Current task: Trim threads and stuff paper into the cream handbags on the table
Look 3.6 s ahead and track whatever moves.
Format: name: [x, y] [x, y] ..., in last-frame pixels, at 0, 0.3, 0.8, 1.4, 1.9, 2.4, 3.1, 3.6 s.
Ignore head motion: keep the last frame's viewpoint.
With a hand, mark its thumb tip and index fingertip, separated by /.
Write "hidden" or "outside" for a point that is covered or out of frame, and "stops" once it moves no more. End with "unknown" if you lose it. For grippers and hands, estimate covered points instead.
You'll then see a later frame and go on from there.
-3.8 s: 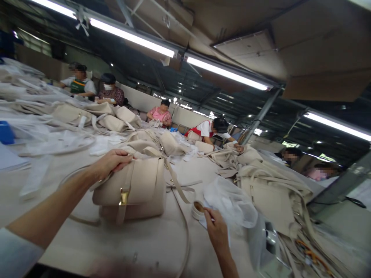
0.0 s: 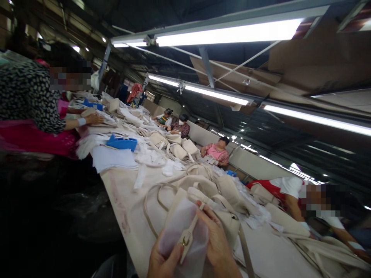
cream handbag with gold clasp: [202, 224] [200, 224] [200, 227] [204, 236] [205, 235] stops
white tissue paper sheet: [185, 236] [191, 242] [188, 246] [192, 250] [199, 258] [216, 251] [223, 259] [227, 260]
left hand: [183, 242]/[182, 232] [179, 248]/[180, 243] [181, 264]/[187, 251] [163, 256]/[187, 237] [209, 240]/[207, 243] [225, 238]/[218, 240] [221, 269]/[217, 271] [223, 257]/[219, 253]
right hand: [198, 209]/[198, 204] [201, 207]/[199, 203] [196, 213]/[194, 209] [204, 210]/[203, 219] [208, 213]/[206, 220] [210, 263]/[201, 252] [217, 271]/[208, 262] outside

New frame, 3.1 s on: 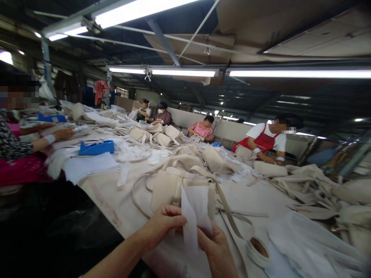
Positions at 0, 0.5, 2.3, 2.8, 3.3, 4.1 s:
white tissue paper sheet: [195, 215] [199, 214] [207, 217] [192, 213] [178, 215] [178, 213]
left hand: [190, 223]/[191, 226] [195, 213]/[195, 212] [197, 210]/[197, 205] [185, 206]/[192, 199] [181, 196]/[175, 200] [181, 195]/[178, 200]
right hand: [190, 226]/[186, 222] [205, 238]/[199, 235] [198, 225]/[195, 233] unknown

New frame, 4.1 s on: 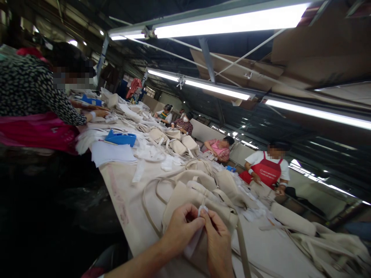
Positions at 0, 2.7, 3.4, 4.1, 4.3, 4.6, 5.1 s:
cream handbag with gold clasp: [198, 220] [199, 221] [198, 217] [200, 219] [199, 219] [200, 218] [202, 188]
white tissue paper sheet: [195, 236] [197, 207] [186, 229] [181, 238] [184, 236] [179, 232] hidden
left hand: [203, 217]/[199, 221] [194, 214]/[198, 216] [194, 209]/[190, 214] [194, 225]/[194, 213] [196, 227]/[194, 216] [186, 212]/[193, 212] [169, 168]/[176, 165]
right hand: [202, 209]/[199, 211] [220, 243]/[221, 259] [194, 211]/[192, 218] [192, 209]/[195, 199] [195, 214]/[193, 202] [201, 188]/[199, 175] [258, 158]/[244, 152]

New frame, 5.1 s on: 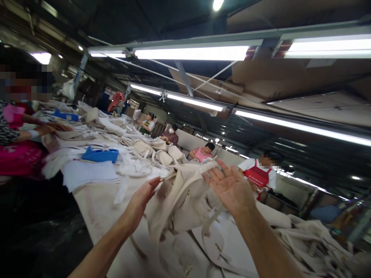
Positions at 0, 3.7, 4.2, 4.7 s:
left hand: [151, 184]/[160, 179] [201, 257]/[197, 254] [202, 264]/[198, 262] [200, 271]/[201, 261]
right hand: [229, 165]/[218, 160] outside outside outside

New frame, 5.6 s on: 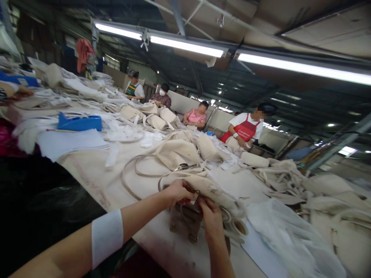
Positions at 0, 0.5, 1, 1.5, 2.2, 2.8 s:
small translucent wrapping piece: [194, 199] [191, 206] [192, 210] [189, 209] hidden hidden
left hand: [197, 199]/[194, 194] [196, 204]/[191, 200] [193, 205]/[190, 201] [192, 209]/[192, 205] [194, 205]/[189, 203] [189, 207]/[192, 210]
right hand: [199, 198]/[195, 201] [195, 201]/[193, 203] [195, 208]/[193, 205] [193, 201]/[196, 210] unknown

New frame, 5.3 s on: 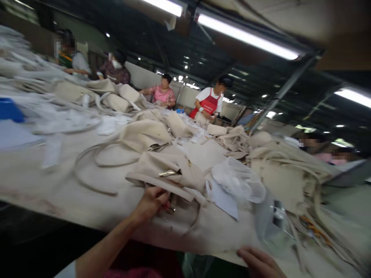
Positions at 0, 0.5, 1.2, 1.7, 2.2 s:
cream handbag with gold buckles: [169, 181] [164, 176] [170, 175] [169, 172] [165, 173]
left hand: [170, 193]/[168, 199] [167, 191]/[167, 200] [165, 189]/[171, 179] [169, 184]/[170, 190] [169, 187]/[169, 189]

